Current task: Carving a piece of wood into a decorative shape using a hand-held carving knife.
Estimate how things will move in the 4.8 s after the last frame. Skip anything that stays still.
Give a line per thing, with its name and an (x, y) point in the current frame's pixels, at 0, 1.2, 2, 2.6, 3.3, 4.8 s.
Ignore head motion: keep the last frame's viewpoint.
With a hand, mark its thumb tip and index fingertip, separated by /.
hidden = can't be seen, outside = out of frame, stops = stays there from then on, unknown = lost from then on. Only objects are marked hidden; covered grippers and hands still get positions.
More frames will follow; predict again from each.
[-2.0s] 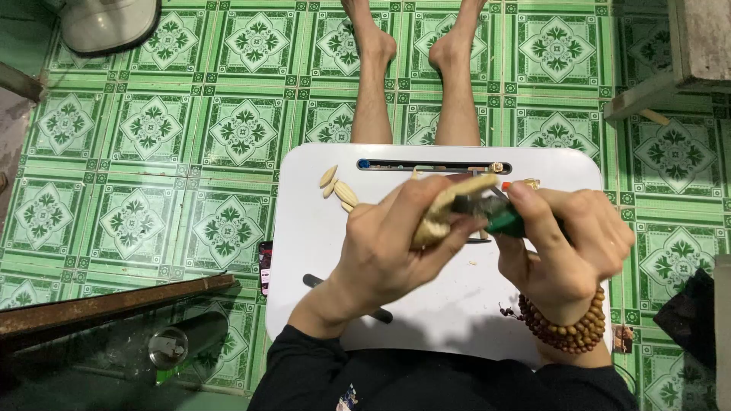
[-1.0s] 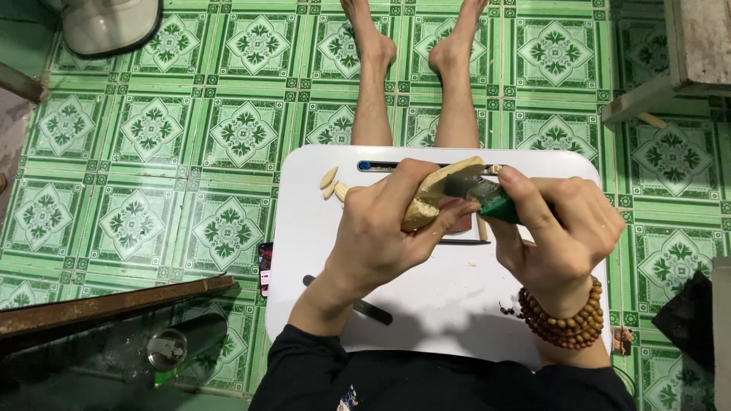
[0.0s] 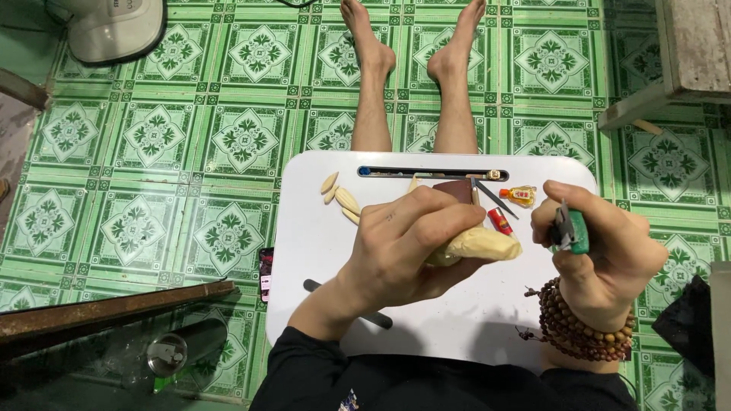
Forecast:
pale carved wood piece: (473, 244) (448, 212) (441, 205) (426, 162) (437, 193) (423, 213)
green-handled utility knife: (569, 229) (523, 213) (570, 221) (509, 207) (515, 220) (503, 232)
left hand: (494, 255)/(477, 210) (477, 244)/(457, 182) (472, 239)/(428, 188) (432, 182)/(413, 140) (475, 224)/(453, 171) (463, 250)/(440, 180)
right hand: (568, 258)/(558, 184) (522, 230)/(532, 174) (529, 225)/(565, 176) (491, 218)/(507, 177) (499, 238)/(518, 180) (486, 254)/(497, 196)

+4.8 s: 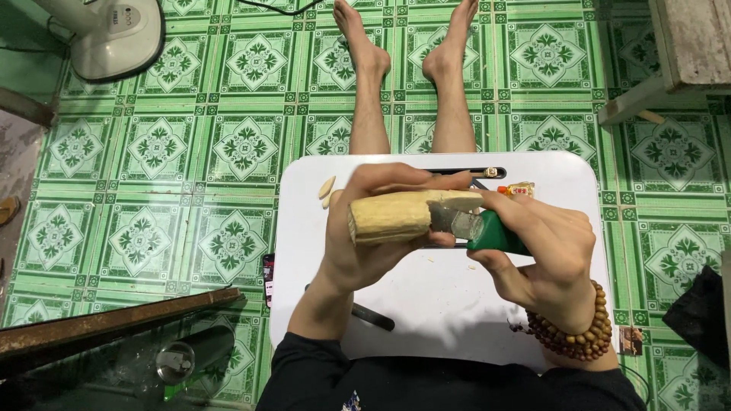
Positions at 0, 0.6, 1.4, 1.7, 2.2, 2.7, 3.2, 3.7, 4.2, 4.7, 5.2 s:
pale carved wood piece: (408, 215) (408, 216) (410, 180) (419, 185) (423, 187) (427, 199) (414, 199) (411, 180) (417, 196) (368, 167) (383, 190)
green-handled utility knife: (490, 231) (485, 228) (502, 212) (477, 217) (478, 217) (486, 226) (475, 221) (464, 203) (470, 216) (463, 181) (514, 185)
left hand: (448, 250)/(422, 181) (450, 243)/(407, 197) (436, 209)/(427, 125) (454, 223)/(432, 128) (453, 224)/(445, 156) (462, 239)/(447, 173) (456, 232)/(425, 189) (438, 210)/(435, 146) (448, 223)/(433, 163) (413, 190)/(370, 112) (411, 217)/(394, 128)
right hand: (474, 253)/(484, 195) (471, 248)/(485, 190) (478, 228)/(493, 180) (462, 235)/(473, 179) (472, 234)/(479, 175) (479, 244)/(488, 183) (471, 243)/(483, 178) (459, 223)/(470, 161) (471, 232)/(480, 173) (471, 191)/(487, 157) (494, 206)/(508, 175)

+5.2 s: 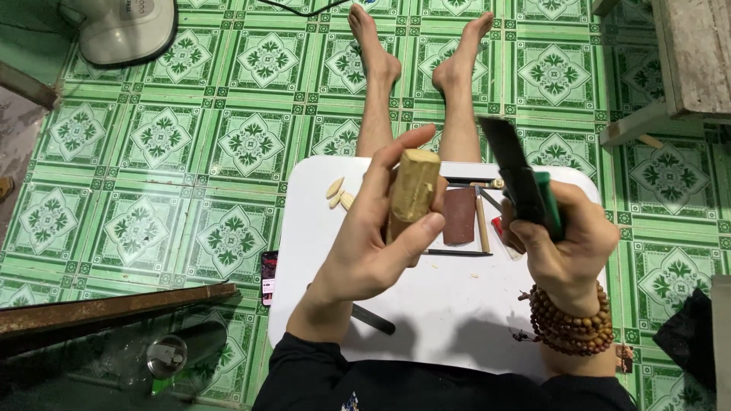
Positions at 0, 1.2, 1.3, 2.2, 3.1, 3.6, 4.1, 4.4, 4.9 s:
pale carved wood piece: (413, 192) (436, 198) (438, 201) (442, 206) (446, 211) (454, 211) (444, 210) (446, 204) (451, 204)
green-handled utility knife: (535, 196) (490, 226) (501, 222) (497, 229) (499, 237) (505, 239) (507, 232) (519, 227) (501, 233)
left hand: (441, 219)/(427, 131) (459, 233)/(448, 167) (462, 230)/(456, 173) (477, 239)/(459, 179) (475, 248)/(462, 184) (485, 252)/(478, 187) (480, 244)/(456, 193) (491, 243)/(466, 200) (478, 243)/(461, 182)
right hand: (514, 215)/(528, 186) (496, 236)/(507, 194) (495, 236)/(522, 192) (504, 246)/(514, 196) (501, 252)/(509, 199) (507, 256)/(512, 198) (505, 250)/(518, 196) (515, 245)/(533, 190) (502, 251)/(513, 197)

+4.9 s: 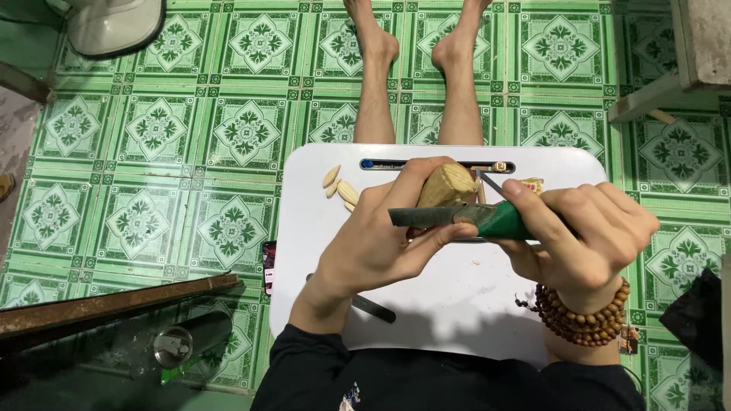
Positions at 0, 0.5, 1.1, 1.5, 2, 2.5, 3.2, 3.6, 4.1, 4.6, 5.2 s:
pale carved wood piece: (443, 192) (433, 188) (441, 182) (437, 184) (431, 182) (431, 187) (430, 181) (435, 178) (428, 198) (427, 178) (438, 179)
green-handled utility knife: (497, 220) (509, 209) (492, 218) (505, 211) (497, 219) (505, 212) (495, 216) (499, 209) (512, 195) (501, 213) (497, 212)
left hand: (471, 232)/(453, 167) (479, 223)/(445, 185) (465, 226)/(457, 153) (466, 213)/(443, 161) (470, 232)/(448, 159) (475, 225)/(445, 174) (459, 225)/(443, 162) (461, 222)/(443, 163) (472, 206)/(434, 194) (460, 227)/(441, 164) (462, 223)/(444, 158)
right hand: (497, 239)/(510, 181) (505, 229)/(525, 170) (490, 236)/(500, 179) (502, 230)/(521, 172) (490, 238)/(506, 178) (499, 230)/(519, 174) (491, 234)/(501, 174) (496, 228)/(508, 171) (505, 216)/(533, 156) (497, 233)/(507, 170) (492, 230)/(505, 169)

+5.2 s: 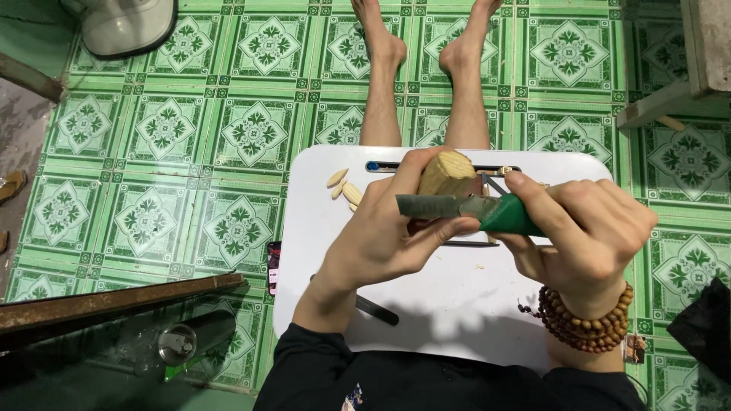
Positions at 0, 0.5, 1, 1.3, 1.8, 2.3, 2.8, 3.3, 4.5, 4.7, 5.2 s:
pale carved wood piece: (444, 182) (439, 199) (432, 184) (436, 189) (440, 189) (435, 203) (439, 198) (447, 193) (446, 207) (446, 202) (440, 199)
green-handled utility knife: (503, 215) (524, 206) (529, 200) (509, 225) (504, 222) (512, 217) (504, 227) (511, 223) (514, 235) stops
left hand: (467, 225)/(450, 161) (466, 209)/(454, 171) (466, 205)/(461, 136) (476, 248)/(464, 146) (465, 232)/(447, 163) (461, 217)/(445, 177) (478, 245)/(465, 166) (480, 234)/(454, 170) (489, 257)/(463, 185) (494, 248)/(469, 171) (488, 243)/(472, 162)
right hand: (497, 233)/(512, 172) (514, 226)/(546, 167) (551, 213)/(510, 172) (501, 249)/(506, 183) (498, 241)/(514, 182) (493, 241)/(518, 177) (486, 239)/(497, 187) (499, 241)/(525, 185) (513, 256)/(522, 194) (510, 249)/(520, 190) (508, 248)/(523, 191)

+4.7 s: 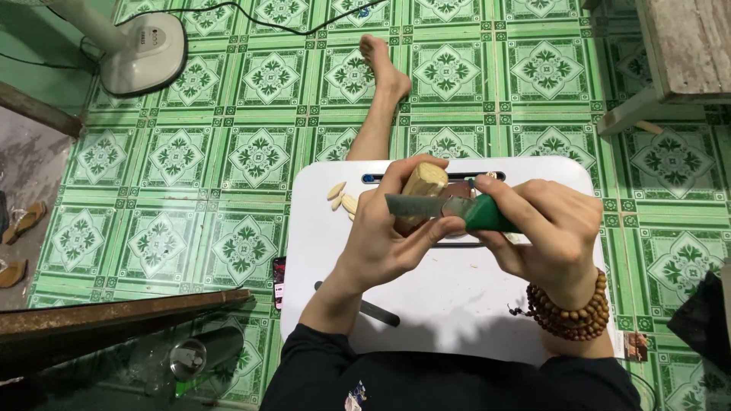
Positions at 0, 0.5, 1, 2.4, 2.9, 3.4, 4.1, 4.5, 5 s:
pale carved wood piece: (420, 191) (416, 189) (414, 199) (426, 172) (432, 180) (428, 176) (428, 186) stops
green-handled utility knife: (482, 212) (482, 212) (490, 203) (488, 197) (480, 207) (482, 201) (493, 202) (480, 211) (479, 210)
left hand: (461, 226)/(439, 165) (457, 223)/(440, 157) (458, 209)/(424, 179) (457, 224)/(439, 148) (455, 216)/(433, 153) (460, 218)/(443, 151) (465, 231)/(437, 170) (454, 224)/(431, 163) (452, 223)/(427, 168)
right hand: (477, 228)/(483, 179) (476, 228)/(485, 179) (485, 218)/(499, 169) (483, 214)/(490, 166) (481, 224)/(488, 170) (477, 215)/(486, 167) (485, 218)/(492, 166) (478, 229)/(480, 173) (478, 227)/(482, 173)

